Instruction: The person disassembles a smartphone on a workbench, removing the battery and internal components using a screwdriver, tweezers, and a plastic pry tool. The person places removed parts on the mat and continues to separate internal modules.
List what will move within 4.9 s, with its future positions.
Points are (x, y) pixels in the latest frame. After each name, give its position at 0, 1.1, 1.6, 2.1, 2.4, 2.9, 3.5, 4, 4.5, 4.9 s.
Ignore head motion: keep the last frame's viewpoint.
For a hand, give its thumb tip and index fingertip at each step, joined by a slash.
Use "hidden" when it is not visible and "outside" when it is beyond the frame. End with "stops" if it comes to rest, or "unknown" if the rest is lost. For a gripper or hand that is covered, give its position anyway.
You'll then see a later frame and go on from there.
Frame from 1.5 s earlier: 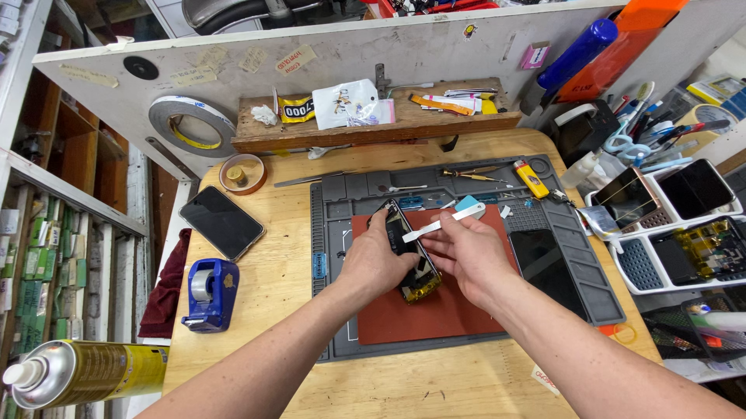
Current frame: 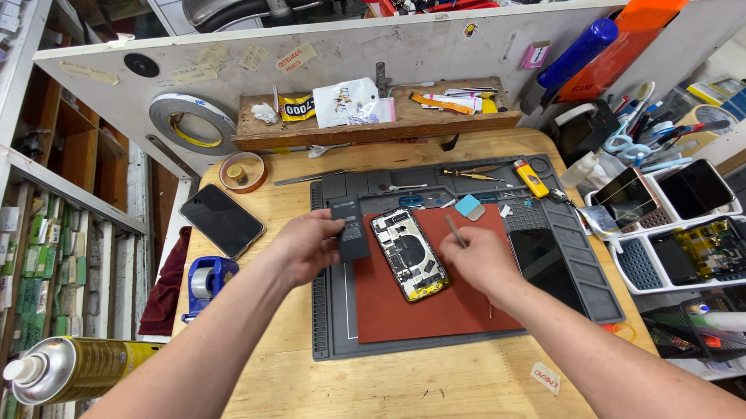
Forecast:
black phone battery: (350, 230) (386, 205) (398, 214) (399, 214) (363, 205) (337, 196) stops
white flat pry tool: (457, 233) (433, 211) (444, 204) (446, 229) (454, 231) (472, 244) (446, 264) (489, 235) (461, 236) (440, 238)
left hand: (342, 219)/(348, 216) (388, 215)/(389, 209) (397, 225)/(401, 217) (396, 225)/(399, 217) (360, 212)/(361, 207) (323, 196)/(322, 201) (392, 252)/(392, 260) (404, 239)/(408, 241) (401, 276)/(379, 228) (399, 286)/(380, 244)
right hand: (448, 248)/(445, 250) (415, 225)/(417, 229) (427, 212)/(427, 216) (425, 212)/(428, 218) (433, 213)/(429, 226) (466, 255)/(468, 258) (438, 277)/(437, 285) (475, 237)/(473, 249) (438, 254)/(443, 244) (434, 248)/(437, 245)

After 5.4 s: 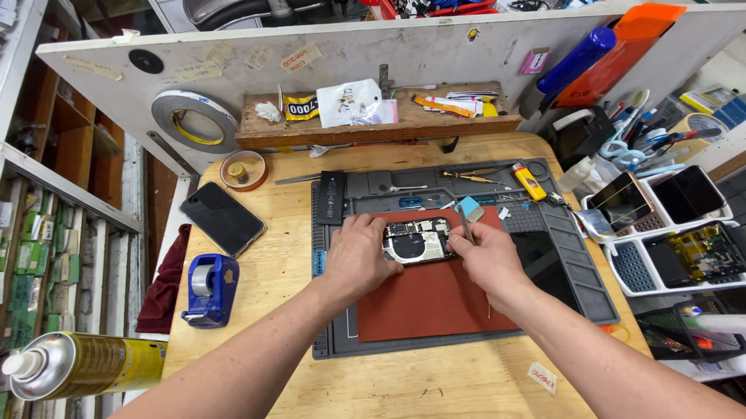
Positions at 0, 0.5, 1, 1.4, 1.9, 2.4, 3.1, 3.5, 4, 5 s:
opened smartphone chassis: (411, 242) (410, 237) (410, 237) (410, 237) (410, 237) (410, 237) (410, 237) (402, 239) (385, 241) (394, 242)
white flat pry tool: (466, 226) (443, 242) (466, 253) (468, 254) (475, 247) (477, 254) (467, 251) (448, 250) (405, 212) (399, 196)
left hand: (399, 270)/(384, 224) (415, 241)/(425, 235) (349, 241)/(346, 240) (326, 233)/(326, 236) (310, 248)/(316, 246) (299, 241)/(290, 228) (359, 255)/(348, 237) (387, 269)/(363, 221) stops
right hand: (453, 238)/(449, 240) (431, 239)/(423, 244) (453, 242)/(442, 244) (455, 241)/(444, 241) (459, 229)/(452, 232) (463, 236)/(455, 240) (467, 233)/(453, 242) (439, 232)/(426, 236) (402, 223)/(395, 211) (405, 217)/(391, 196)

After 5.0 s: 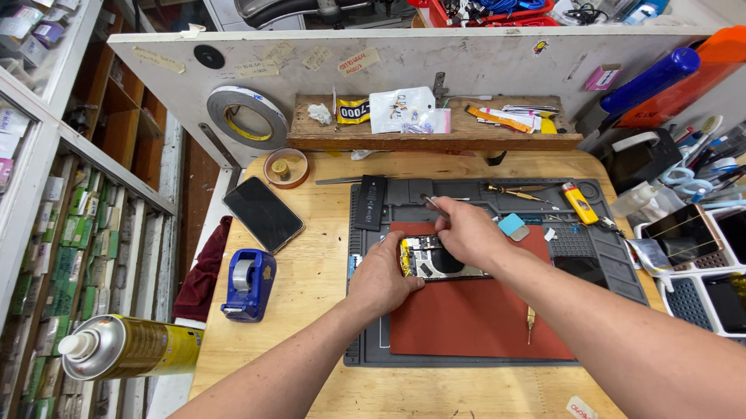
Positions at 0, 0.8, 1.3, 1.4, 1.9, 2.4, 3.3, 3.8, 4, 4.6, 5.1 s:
opened smartphone chassis: (441, 260) (423, 259) (429, 260) (433, 259) (440, 256) (429, 259) (452, 259) (452, 257) (447, 243) stops
white flat pry tool: (437, 208) (411, 239) (423, 230) (428, 229) (466, 230) (426, 231) (515, 239) (534, 255) stops
long straight tweezers: (340, 180) (340, 180) (340, 180) (340, 180) (340, 180) (340, 180) (340, 180) (340, 180) (340, 180) (349, 178) (349, 200)
left hand: (421, 285)/(399, 234) (420, 286)/(400, 240) (420, 286)/(399, 235) (421, 286)/(398, 234) (422, 284)/(393, 234) (420, 283)/(397, 236) (418, 292)/(407, 237) (420, 289)/(404, 230) (396, 234)/(377, 203) (329, 194)/(326, 182) (341, 218)/(336, 216)
right hand: (443, 230)/(429, 208) (435, 246)/(420, 218) (432, 243)/(422, 215) (436, 242)/(429, 218) (457, 249)/(463, 235) (428, 246)/(432, 235) (502, 250)/(513, 241) (533, 264)/(542, 260) (532, 259)/(543, 252) (516, 274)/(517, 268) (502, 272)/(500, 268)

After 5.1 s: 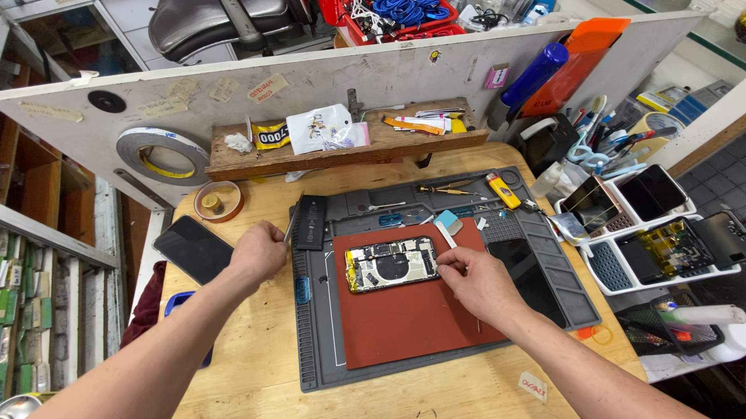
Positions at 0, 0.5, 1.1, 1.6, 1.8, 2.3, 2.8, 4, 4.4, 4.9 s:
opened smartphone chassis: (392, 264) (392, 264) (392, 264) (392, 264) (392, 264) (392, 264) (392, 264) (373, 267) (372, 267) (363, 271)
long straight tweezers: (290, 226) (293, 203) (276, 230) stops
curved silver tweezers: hidden hidden hidden hidden hidden (509, 217) (398, 267) (372, 268) (369, 268) (363, 256)
left hand: (283, 246)/(279, 244) (324, 231)/(323, 223) (485, 198)/(481, 205) (489, 203)/(488, 210) (488, 206)/(487, 214) (510, 224)/(503, 228) (392, 270)/(394, 277) (355, 302)/(333, 252) stops
right hand: (441, 270)/(439, 267) (425, 260)/(425, 256) (578, 164)/(567, 155) (587, 153)/(583, 152) (604, 129)/(608, 129) (517, 180)/(515, 181) (384, 241)/(380, 251) (368, 279)/(370, 267) (365, 277)/(366, 265) (365, 263)/(367, 253)

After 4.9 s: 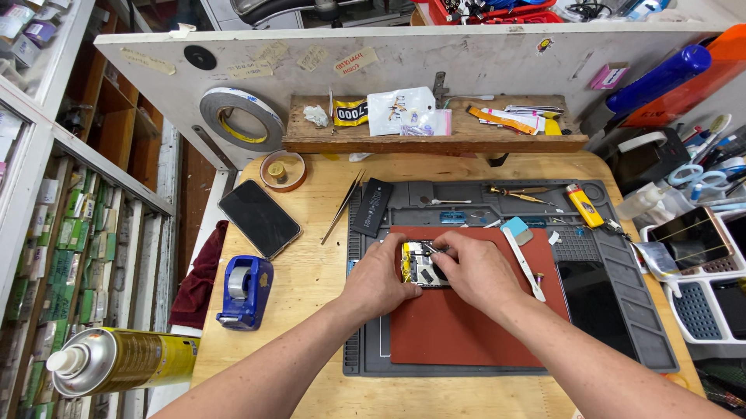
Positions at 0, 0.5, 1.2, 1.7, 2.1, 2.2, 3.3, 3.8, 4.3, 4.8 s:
curved silver tweezers: (434, 249) (434, 251) (434, 249) (456, 246) (435, 236) stops
left hand: (419, 295)/(401, 238) (412, 258)/(411, 237) (414, 258)/(415, 246) (406, 258)/(412, 238) (409, 255)/(417, 237) (408, 254)/(417, 237) (416, 255)/(422, 241) (417, 254)/(420, 240) (400, 253)/(385, 241) (418, 276)/(393, 257)

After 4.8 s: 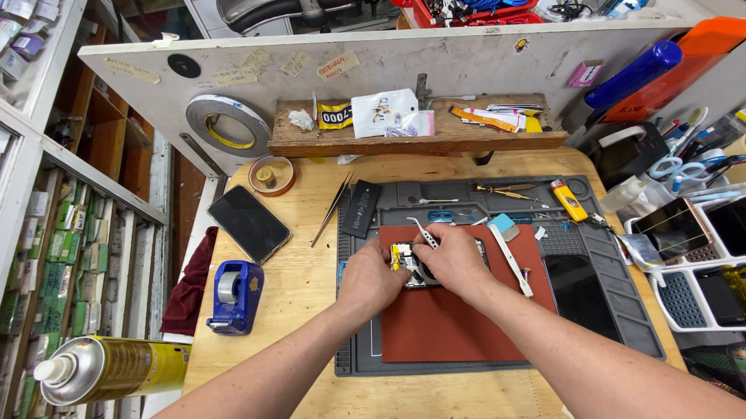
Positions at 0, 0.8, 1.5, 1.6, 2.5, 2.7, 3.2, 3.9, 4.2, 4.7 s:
opened smartphone chassis: (417, 264) (437, 272) stops
curved silver tweezers: (425, 234) (466, 243) (447, 233) (446, 232) (443, 224) (442, 223) (478, 221) stops
left hand: (408, 274)/(384, 256) (400, 266)/(383, 237) (409, 272)/(388, 236) (410, 272)/(387, 237) (417, 275)/(400, 232) stops
right hand: (417, 247)/(419, 246) (457, 258)/(461, 256) (435, 246)/(443, 235) (437, 247)/(441, 236) (429, 240)/(438, 244) (447, 229)/(445, 231) (445, 245)/(440, 233) (444, 240)/(443, 229) (443, 237)/(442, 230) (440, 234)/(440, 231)

